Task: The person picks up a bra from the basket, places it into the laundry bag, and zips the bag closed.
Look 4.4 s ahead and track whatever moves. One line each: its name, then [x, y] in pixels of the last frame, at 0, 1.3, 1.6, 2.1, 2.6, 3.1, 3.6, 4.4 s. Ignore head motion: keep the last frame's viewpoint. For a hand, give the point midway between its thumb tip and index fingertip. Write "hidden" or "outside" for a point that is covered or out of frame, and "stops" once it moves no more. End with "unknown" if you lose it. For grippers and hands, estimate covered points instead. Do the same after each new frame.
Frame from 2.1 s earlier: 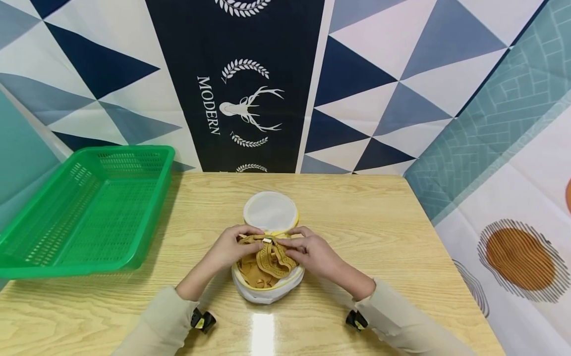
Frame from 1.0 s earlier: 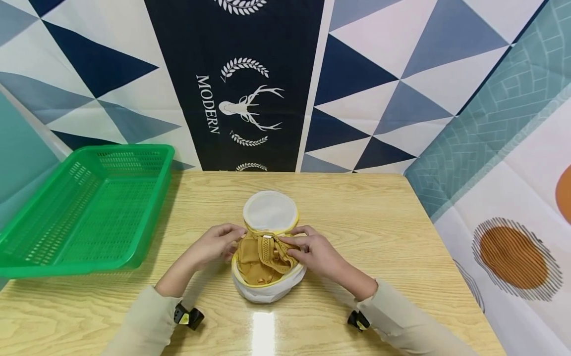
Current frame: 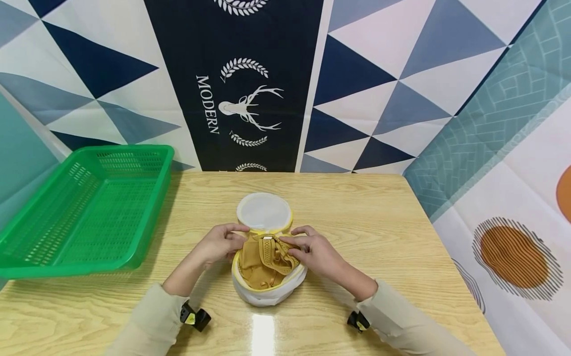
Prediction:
left hand: [255, 237] [263, 230] [263, 232] [266, 233] [267, 232] stops

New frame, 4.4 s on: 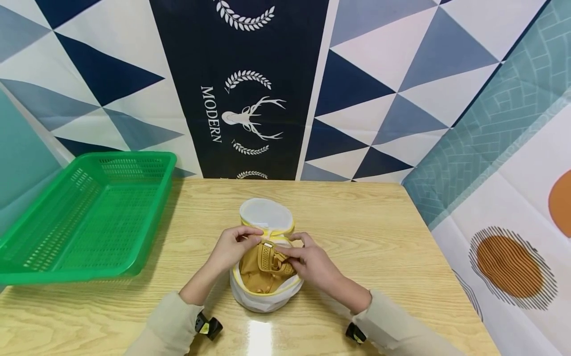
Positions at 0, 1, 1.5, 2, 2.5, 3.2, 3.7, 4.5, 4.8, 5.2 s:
left hand: [271, 237] [276, 242] [275, 241] [277, 249] [277, 250] [276, 248] [274, 255] [262, 239] [258, 246] [258, 247]

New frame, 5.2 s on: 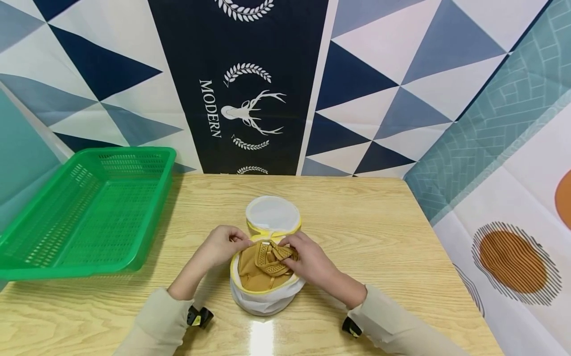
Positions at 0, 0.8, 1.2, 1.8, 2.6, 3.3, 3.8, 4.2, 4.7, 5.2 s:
left hand: [258, 244] [259, 247] [256, 246] [263, 244] [264, 242] [270, 247] stops

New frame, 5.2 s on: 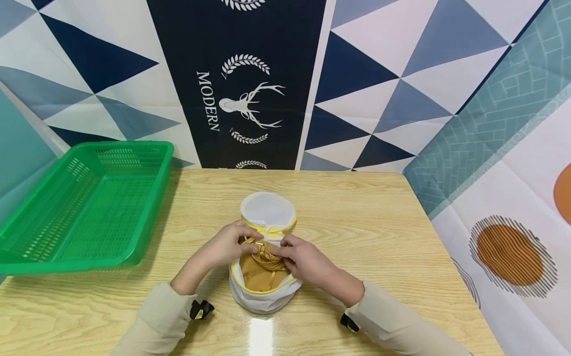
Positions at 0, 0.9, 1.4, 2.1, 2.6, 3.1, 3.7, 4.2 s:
left hand: [270, 244] [269, 242] [269, 239] [263, 239] stops
right hand: [285, 253] [287, 251] [287, 254] [302, 251] [298, 257] [296, 255] [292, 251] [287, 256]

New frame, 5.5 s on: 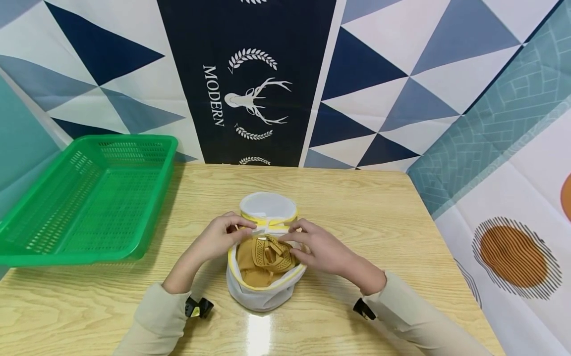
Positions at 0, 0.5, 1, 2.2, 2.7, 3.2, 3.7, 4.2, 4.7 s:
left hand: [262, 230] [256, 229] [254, 226] [239, 218] [235, 216] [231, 214] [233, 212] [236, 208] [241, 208]
right hand: [295, 245] [303, 230] [307, 228] [312, 219] [313, 218] [317, 211] [315, 209] [312, 208] [308, 207]

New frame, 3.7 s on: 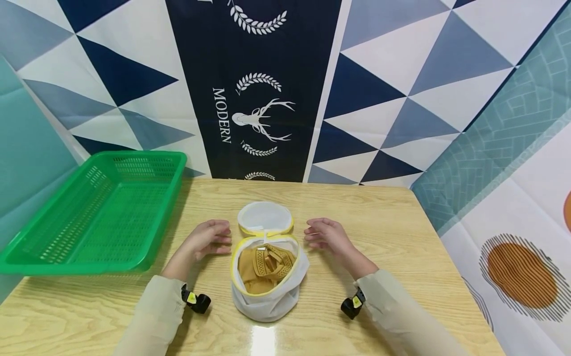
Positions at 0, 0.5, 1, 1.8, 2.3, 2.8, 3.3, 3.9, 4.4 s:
left hand: [238, 224] [241, 220] [246, 220] [252, 221] [253, 221] [253, 221] [251, 218] [248, 213] [247, 210]
right hand: [318, 222] [315, 221] [311, 220] [305, 220] [303, 221] [300, 220] [301, 217] [302, 212] [301, 210]

